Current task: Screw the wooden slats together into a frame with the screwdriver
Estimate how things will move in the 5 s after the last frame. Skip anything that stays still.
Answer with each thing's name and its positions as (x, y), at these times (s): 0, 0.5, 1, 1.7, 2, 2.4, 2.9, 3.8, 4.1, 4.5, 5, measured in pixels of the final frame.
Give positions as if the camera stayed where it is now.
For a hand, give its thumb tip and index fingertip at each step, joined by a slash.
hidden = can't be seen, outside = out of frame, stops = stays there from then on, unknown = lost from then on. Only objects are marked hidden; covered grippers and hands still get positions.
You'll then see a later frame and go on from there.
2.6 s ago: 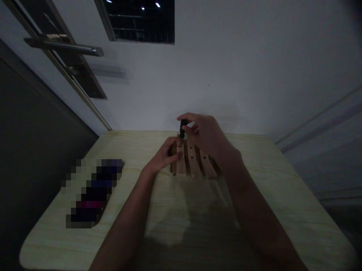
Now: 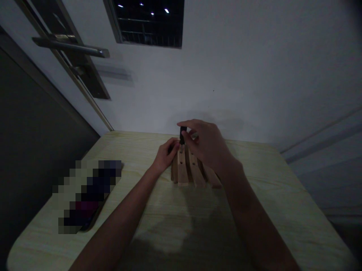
right hand: (185, 132)/(176, 126) (183, 133)/(183, 129) (188, 133)/(182, 126) (187, 135)/(182, 128) (185, 133)/(179, 129) (186, 135)/(179, 128) (184, 134)/(179, 128) (184, 136)/(182, 128) (184, 134)/(178, 126) (184, 135)/(176, 126) (184, 134)/(185, 128)

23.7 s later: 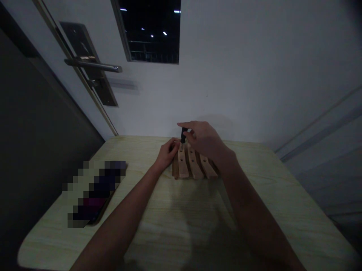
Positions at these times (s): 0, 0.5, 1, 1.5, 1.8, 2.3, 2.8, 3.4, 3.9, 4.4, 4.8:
right hand: (188, 132)/(179, 125) (182, 133)/(179, 129) (186, 133)/(178, 130) (178, 135)/(178, 133) (179, 132)/(176, 131) (178, 132)/(178, 131) (187, 130)/(178, 125) (186, 131)/(180, 125) (183, 131)/(181, 128) stops

